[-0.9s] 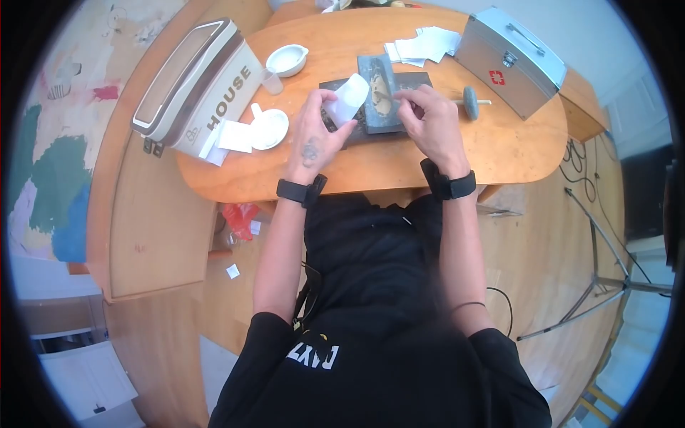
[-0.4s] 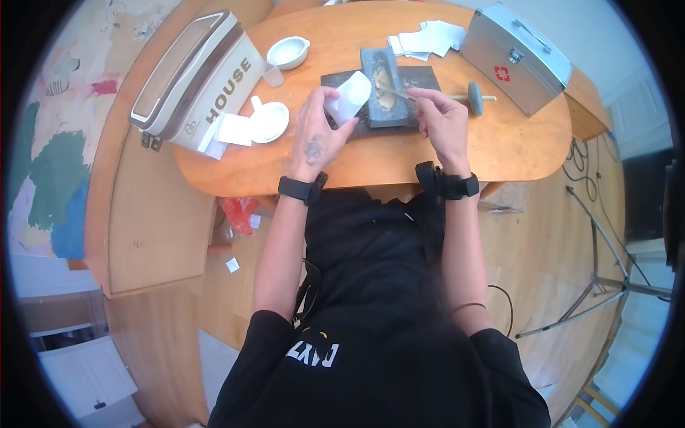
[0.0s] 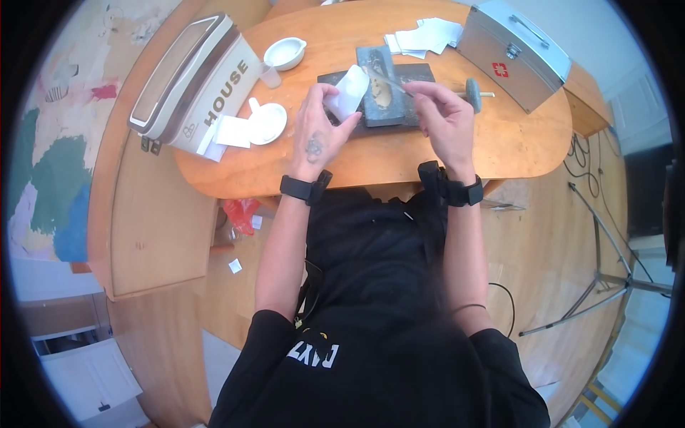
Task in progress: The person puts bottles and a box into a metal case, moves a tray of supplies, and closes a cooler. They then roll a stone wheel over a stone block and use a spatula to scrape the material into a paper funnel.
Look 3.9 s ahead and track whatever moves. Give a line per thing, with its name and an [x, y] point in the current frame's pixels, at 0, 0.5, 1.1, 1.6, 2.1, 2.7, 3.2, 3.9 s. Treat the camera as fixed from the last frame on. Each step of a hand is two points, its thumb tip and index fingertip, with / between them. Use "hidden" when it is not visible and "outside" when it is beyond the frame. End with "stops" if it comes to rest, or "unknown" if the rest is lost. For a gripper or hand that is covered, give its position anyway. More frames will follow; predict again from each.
white paper funnel: [348, 92] [345, 94] [335, 95] [342, 97] [344, 99] [350, 100] [352, 99] [312, 125]
thin metal spatula: [399, 83] [414, 81] [381, 58] [388, 78] [391, 80] [403, 97] [401, 86] [380, 98]
left hand: [358, 115]/[333, 92] [356, 117]/[331, 94] [346, 119]/[321, 99] [354, 121]/[328, 99] [357, 123]/[329, 102] [360, 124]/[336, 103] [362, 122]/[337, 101] [323, 147]/[298, 130]
right hand: [418, 97]/[407, 90] [426, 90]/[419, 83] [387, 55]/[387, 54] [390, 68]/[393, 68] [395, 73]/[394, 74] [414, 90]/[405, 98] [413, 82]/[400, 85] [384, 103]/[386, 97]

